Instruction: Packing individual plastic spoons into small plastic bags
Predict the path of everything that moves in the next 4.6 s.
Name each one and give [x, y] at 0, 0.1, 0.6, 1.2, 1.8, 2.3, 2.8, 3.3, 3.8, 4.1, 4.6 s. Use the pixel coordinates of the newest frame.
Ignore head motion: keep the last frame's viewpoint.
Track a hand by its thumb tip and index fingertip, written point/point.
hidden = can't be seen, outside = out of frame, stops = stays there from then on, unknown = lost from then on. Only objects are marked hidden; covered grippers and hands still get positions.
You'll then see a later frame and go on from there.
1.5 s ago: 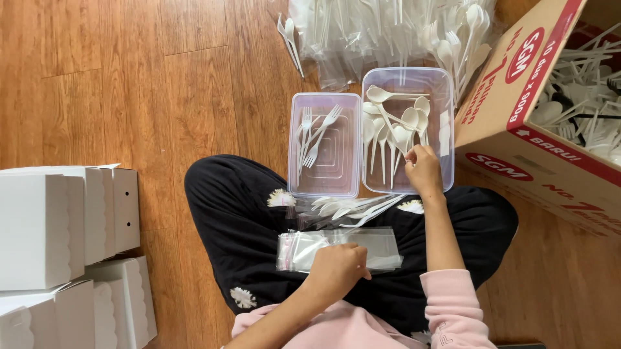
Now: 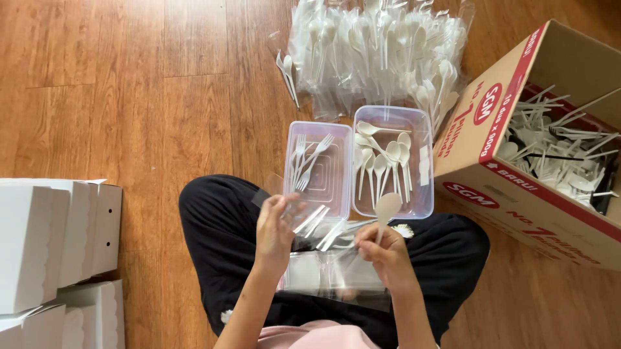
white plastic spoon: [383, 219] [393, 216] [398, 224] [405, 235] [405, 236] [405, 238] [498, 259] [435, 220] [383, 222] [384, 235] [343, 234]
small clear plastic bag: [306, 219] [331, 227] [348, 256] [351, 259] [358, 264] [352, 262] [344, 262] [342, 261] [341, 262] [335, 256] [330, 256]
left hand: [282, 201]/[280, 202] [280, 204]/[264, 194] [368, 276]/[359, 232] [347, 248]/[357, 239] [365, 289]/[348, 222] [364, 279]/[353, 225] [354, 252]/[351, 226] [355, 257]/[352, 231] [355, 255]/[353, 231] [355, 254]/[353, 233] [348, 246]/[342, 233]
right hand: [360, 245]/[362, 244] [367, 240]/[368, 240] [368, 243]/[370, 247] [369, 254]/[373, 251] [375, 254]/[375, 255] [378, 249]/[377, 250] [470, 249]/[435, 233] [407, 224]/[387, 219] [356, 236]/[371, 215] [408, 225]/[423, 209] [350, 228]/[351, 218]

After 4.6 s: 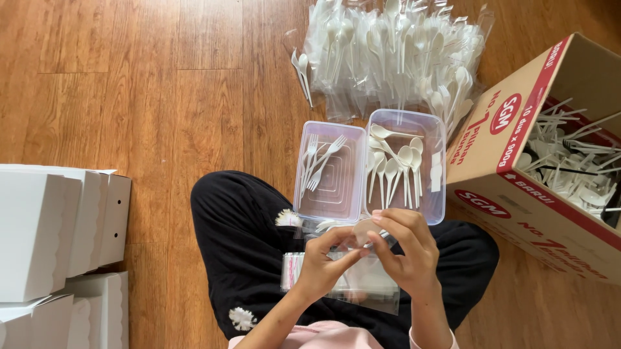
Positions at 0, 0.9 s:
white plastic spoon: [363, 238] [289, 232]
small clear plastic bag: [349, 260] [289, 237]
left hand: [366, 251]/[360, 237] [300, 229]/[294, 225]
right hand: [373, 233]/[375, 223] [329, 164]/[333, 150]

